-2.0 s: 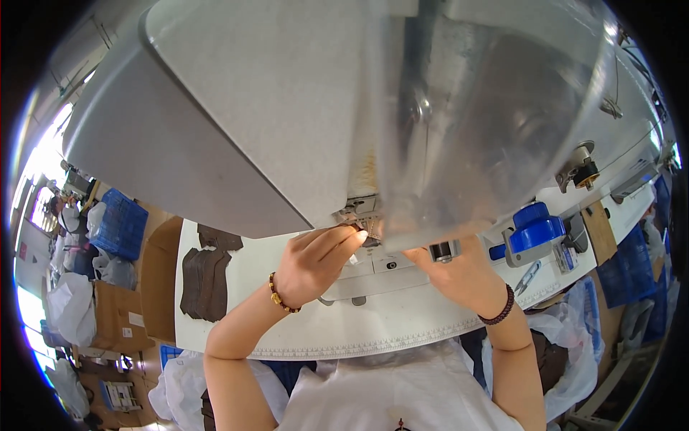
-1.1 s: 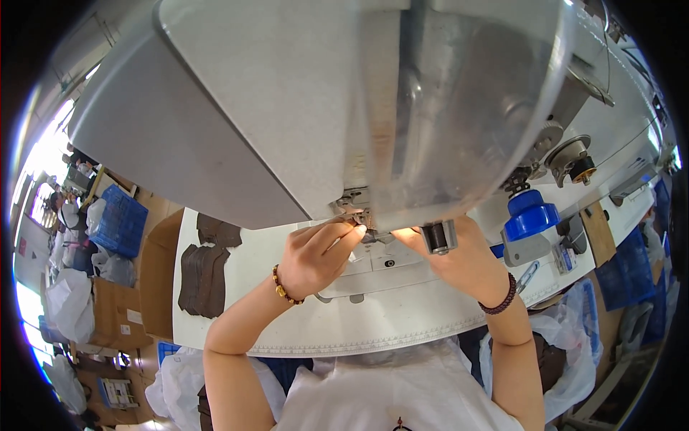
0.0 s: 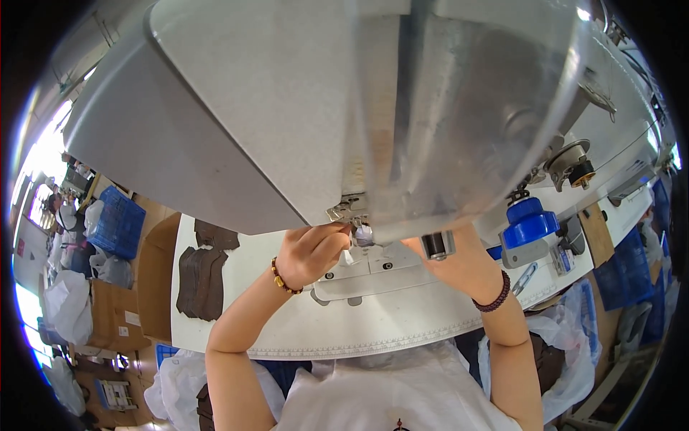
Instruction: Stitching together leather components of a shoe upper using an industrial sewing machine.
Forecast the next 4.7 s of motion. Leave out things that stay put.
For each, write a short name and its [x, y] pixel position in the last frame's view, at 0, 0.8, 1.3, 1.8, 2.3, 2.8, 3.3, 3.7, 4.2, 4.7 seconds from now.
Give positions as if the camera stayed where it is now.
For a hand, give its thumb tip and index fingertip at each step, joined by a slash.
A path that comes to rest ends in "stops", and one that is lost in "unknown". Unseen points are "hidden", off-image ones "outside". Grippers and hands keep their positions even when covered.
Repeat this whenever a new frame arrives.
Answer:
brown leather shoe upper with zipper: [406, 247] [454, 279] [438, 288] [183, 400] [206, 407] stops
brown leather shoe upper with round badge: [546, 361] [546, 361] [546, 361] [546, 361] [546, 361] [546, 361] [544, 363] [538, 364] [393, 347] [386, 291]
curved brown leather strip: hidden hidden hidden hidden hidden hidden hidden hidden [218, 235] [219, 212]
left hand: [344, 232]/[341, 240] [403, 316]/[387, 317] [348, 344]/[354, 366] [130, 425]/[127, 415] [190, 381]/[172, 368] [303, 324]/[311, 311] [343, 331]/[353, 323] [423, 358]/[415, 333] [318, 335]/[330, 313] [250, 192]/[250, 195]
right hand: [402, 247]/[406, 226] [477, 296]/[531, 247] [474, 327]/[520, 294] [331, 388]/[340, 326] [431, 284]/[445, 241] [580, 327]/[582, 330] [540, 353]/[542, 355] [515, 325]/[519, 318] [452, 242]/[443, 227] [411, 234]/[426, 218]

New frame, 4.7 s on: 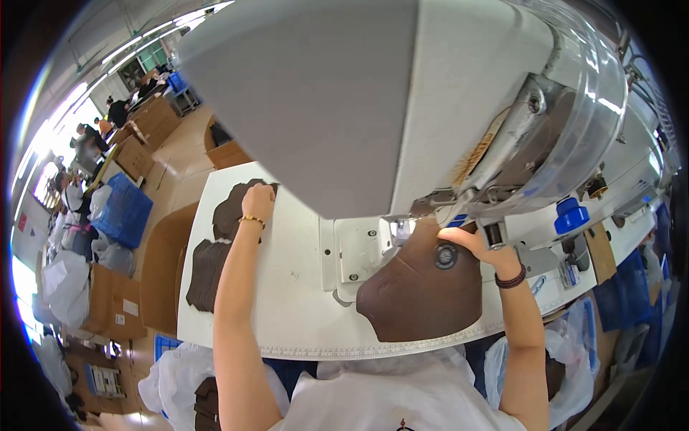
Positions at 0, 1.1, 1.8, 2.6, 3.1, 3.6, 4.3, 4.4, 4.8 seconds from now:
brown leather shoe upper with round badge: [425, 289] [440, 295] [437, 294] [442, 292] [444, 288] [451, 273] [443, 275] stops
curved brown leather strip: [239, 207] [378, 303] [373, 302] [382, 295] [383, 293] [382, 295] [387, 297] [386, 298] [392, 291]
left hand: [272, 191]/[272, 193] [384, 268]/[400, 259] [382, 262]/[400, 253] [383, 258]/[401, 243] [386, 260]/[403, 242] [375, 269]/[400, 249] [378, 281]/[391, 274] [380, 281]/[389, 275] [386, 277]/[393, 272]
right hand: [438, 240]/[452, 227] [443, 253]/[439, 226] [445, 226]/[445, 226] [465, 217]/[447, 216] [452, 237]/[437, 218] [431, 323]/[416, 297] [438, 316]/[421, 295] [434, 321]/[419, 299] [436, 316]/[423, 292]

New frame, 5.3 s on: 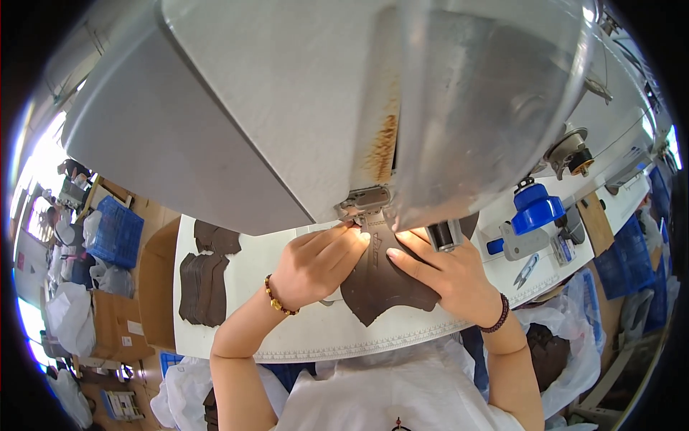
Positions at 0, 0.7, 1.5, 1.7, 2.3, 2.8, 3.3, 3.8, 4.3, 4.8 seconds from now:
brown leather shoe upper with round badge: [397, 267] [403, 258] [399, 239] [397, 238] [388, 249] [382, 236] [380, 235] [381, 235] [411, 254] [403, 268]
curved brown leather strip: [357, 274] [361, 265] [365, 252] [365, 253] [372, 258] [358, 238] [356, 237] [357, 237] [353, 226] hidden
left hand: [349, 256]/[363, 240] [347, 256]/[366, 233] [351, 277]/[363, 266] [352, 276]/[361, 269] [351, 255]/[361, 246] [369, 263]/[383, 256] [369, 261]/[382, 257] [368, 257]/[381, 250] [360, 252]/[371, 241] [353, 249]/[364, 233]
right hand: [420, 276]/[401, 255] [420, 253]/[395, 236] [405, 282]/[393, 266] [407, 281]/[394, 263] [422, 252]/[386, 236] [417, 244]/[387, 234] [420, 245]/[394, 237] [414, 236]/[394, 227] [409, 245]/[396, 232] [408, 251]/[397, 241]

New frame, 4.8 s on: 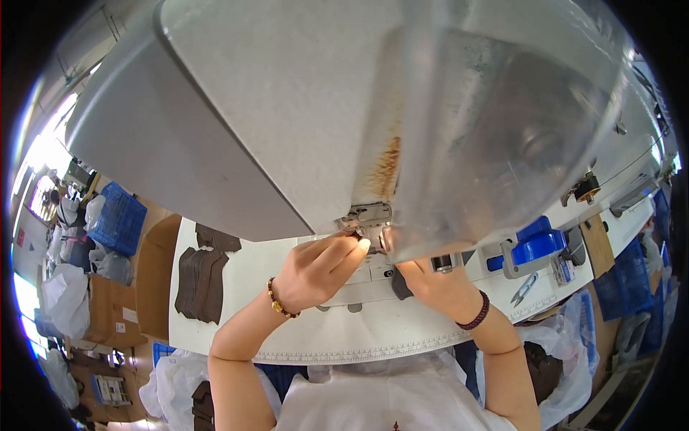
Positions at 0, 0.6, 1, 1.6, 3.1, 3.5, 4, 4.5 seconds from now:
brown leather shoe upper with round badge: [402, 280] [410, 281] [407, 282] [427, 308] [428, 343] [425, 344] [434, 323] [445, 316]
curved brown leather strip: hidden hidden hidden [381, 315] [386, 348] [384, 349] [382, 329] [406, 327]
light blue thread snips: [524, 290] [524, 290] [524, 290] [524, 290] [445, 305] [441, 301] [530, 289] [541, 278]
left hand: [352, 257]/[365, 243] [345, 241]/[351, 233] [347, 242]/[351, 235] [413, 289]/[418, 276] [421, 328]/[420, 305] [422, 331]/[416, 316] [412, 292]/[408, 287] [397, 267]/[415, 258]
right hand: [408, 263]/[397, 252] [409, 263]/[405, 249] [414, 250]/[391, 230] [421, 361]/[406, 354] [431, 308]/[450, 290] [432, 313]/[448, 299] [521, 290]/[531, 286] [471, 326]/[477, 301]

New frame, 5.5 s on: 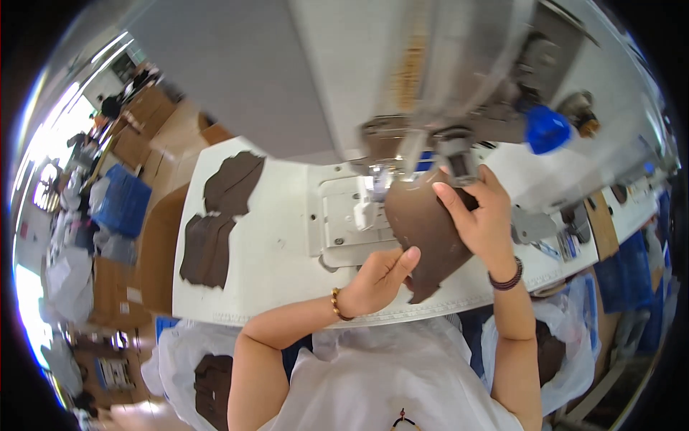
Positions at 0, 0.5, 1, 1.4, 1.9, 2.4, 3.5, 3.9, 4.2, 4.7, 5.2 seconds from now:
brown leather shoe upper with round badge: [431, 232] [430, 224] [429, 233] [428, 238] [427, 238] [424, 232] [430, 230] [439, 218] stops
curved brown leather strip: [213, 250] [219, 248] [329, 208] [407, 229] [408, 214] [405, 205] [414, 203] [427, 198] [433, 217] [443, 220] [434, 202]
left hand: [415, 255]/[413, 280] [220, 229]/[217, 229] [321, 238]/[332, 195] [363, 228]/[378, 218] [370, 222]/[383, 209] [365, 216]/[382, 198] [365, 212]/[383, 195] [374, 212]/[382, 188] [370, 219]/[384, 200] [376, 225]/[389, 211] [379, 218]/[389, 206]
right hand: [438, 192]/[447, 171] [425, 186]/[435, 183] [440, 192]/[449, 174] [429, 191]/[436, 175] [422, 194]/[426, 183] [426, 192]/[432, 171] [428, 175]/[419, 154] [443, 244]/[444, 196] [434, 274]/[430, 256] [444, 268]/[435, 254] [456, 259]/[439, 243]

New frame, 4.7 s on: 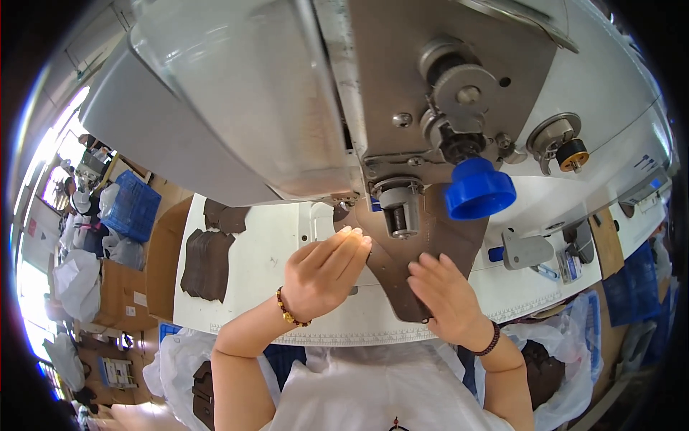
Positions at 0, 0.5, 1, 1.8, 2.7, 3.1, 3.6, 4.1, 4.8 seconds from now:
brown leather shoe upper with round badge: [422, 248] [421, 245] [408, 257] [404, 259] [404, 256] [403, 243] [394, 234] [401, 235] [407, 233]
curved brown leather strip: [386, 269] [389, 258] [358, 263] [350, 271] [346, 262] [343, 252] [348, 240] [355, 238] [355, 237]
left hand: [354, 253]/[364, 241] [357, 247]/[366, 235] [340, 239]/[355, 224] [344, 262]/[352, 253] [342, 248]/[352, 240] [338, 235]/[353, 221] [396, 322]/[396, 285] [391, 286]/[387, 283] [397, 288]/[391, 289]
right hand: [424, 297]/[413, 283] [437, 287]/[418, 272] [376, 318]/[373, 298] [366, 325]/[360, 310] [368, 308]/[360, 294] [370, 292]/[358, 275] [384, 303]/[392, 268] [413, 287]/[420, 288] [380, 280]/[388, 281]

